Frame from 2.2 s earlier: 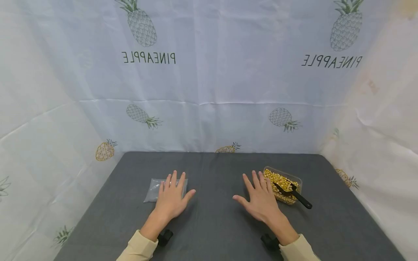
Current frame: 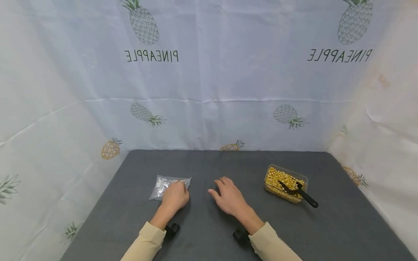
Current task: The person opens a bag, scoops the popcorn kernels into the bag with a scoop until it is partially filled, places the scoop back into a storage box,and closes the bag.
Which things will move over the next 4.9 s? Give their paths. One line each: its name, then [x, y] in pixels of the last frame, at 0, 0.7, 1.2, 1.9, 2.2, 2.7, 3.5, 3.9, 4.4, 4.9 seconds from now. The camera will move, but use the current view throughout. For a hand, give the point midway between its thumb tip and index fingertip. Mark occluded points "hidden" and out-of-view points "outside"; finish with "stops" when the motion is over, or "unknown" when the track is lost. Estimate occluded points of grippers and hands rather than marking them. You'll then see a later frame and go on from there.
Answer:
clear plastic zip bag: [170, 187] [177, 185] [182, 184] [188, 188] [190, 188] [191, 188] [211, 188] [217, 190] [222, 188] [226, 187]
left hand: [181, 196] [189, 196] [194, 197] [201, 198] [202, 197] [205, 193] [215, 189] [218, 189] [221, 183] [224, 180]
right hand: [212, 189] [205, 188] [201, 188] [203, 189] [204, 189] [206, 190] [217, 186] [222, 185] [227, 181] [231, 178]

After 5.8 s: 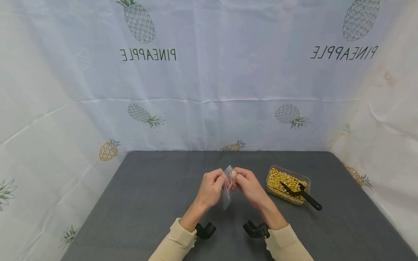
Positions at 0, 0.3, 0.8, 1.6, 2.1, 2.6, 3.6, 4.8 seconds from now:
left hand: [224, 183] [224, 182] [219, 182] [226, 184] [237, 182] [241, 181] [238, 183] [238, 191]
right hand: [234, 181] [234, 182] [239, 181] [242, 181] [241, 179] [238, 182] [241, 182] [243, 191]

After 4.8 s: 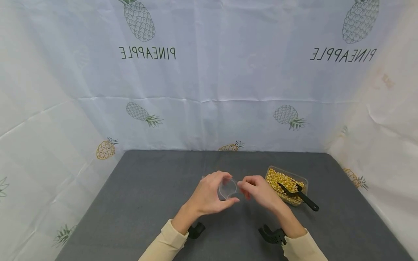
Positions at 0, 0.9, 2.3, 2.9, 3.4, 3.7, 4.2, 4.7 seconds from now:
right hand: [241, 191] [263, 203] [302, 198] [303, 193] [306, 194] [309, 195] [309, 195] [307, 192]

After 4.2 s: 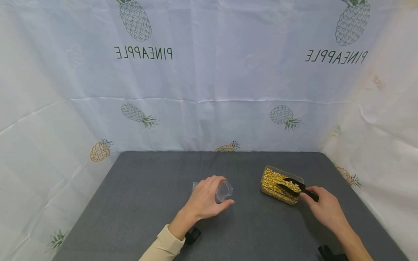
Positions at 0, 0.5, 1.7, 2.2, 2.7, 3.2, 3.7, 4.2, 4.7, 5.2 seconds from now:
black plastic scoop: [298, 189] [296, 187] [276, 183] [267, 184] [258, 186] [253, 189] [249, 191] [247, 191] [245, 192] [241, 192]
right hand: [306, 193] [303, 191] [283, 187] [273, 187] [263, 189] [259, 193] [254, 195] [250, 196] [249, 197] [245, 197]

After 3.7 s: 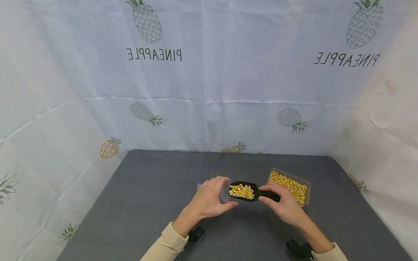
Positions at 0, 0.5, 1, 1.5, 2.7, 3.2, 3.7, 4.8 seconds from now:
black plastic scoop: [255, 192] [252, 193] [250, 193] [247, 193] [239, 193] [242, 194] [251, 195] [277, 199]
right hand: [259, 197] [256, 197] [254, 199] [250, 198] [243, 198] [247, 199] [256, 202] [282, 202]

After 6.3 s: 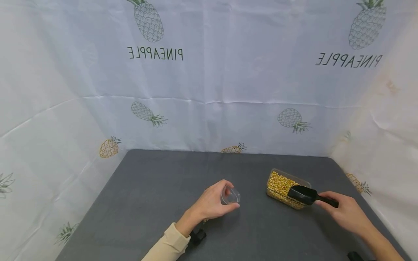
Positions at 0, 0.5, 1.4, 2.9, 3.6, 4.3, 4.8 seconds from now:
black plastic scoop: [313, 196] [312, 195] [301, 192] [302, 189] [299, 188] [286, 186] [278, 187]
right hand: [319, 201] [318, 199] [305, 197] [309, 195] [305, 192] [291, 191] [284, 192]

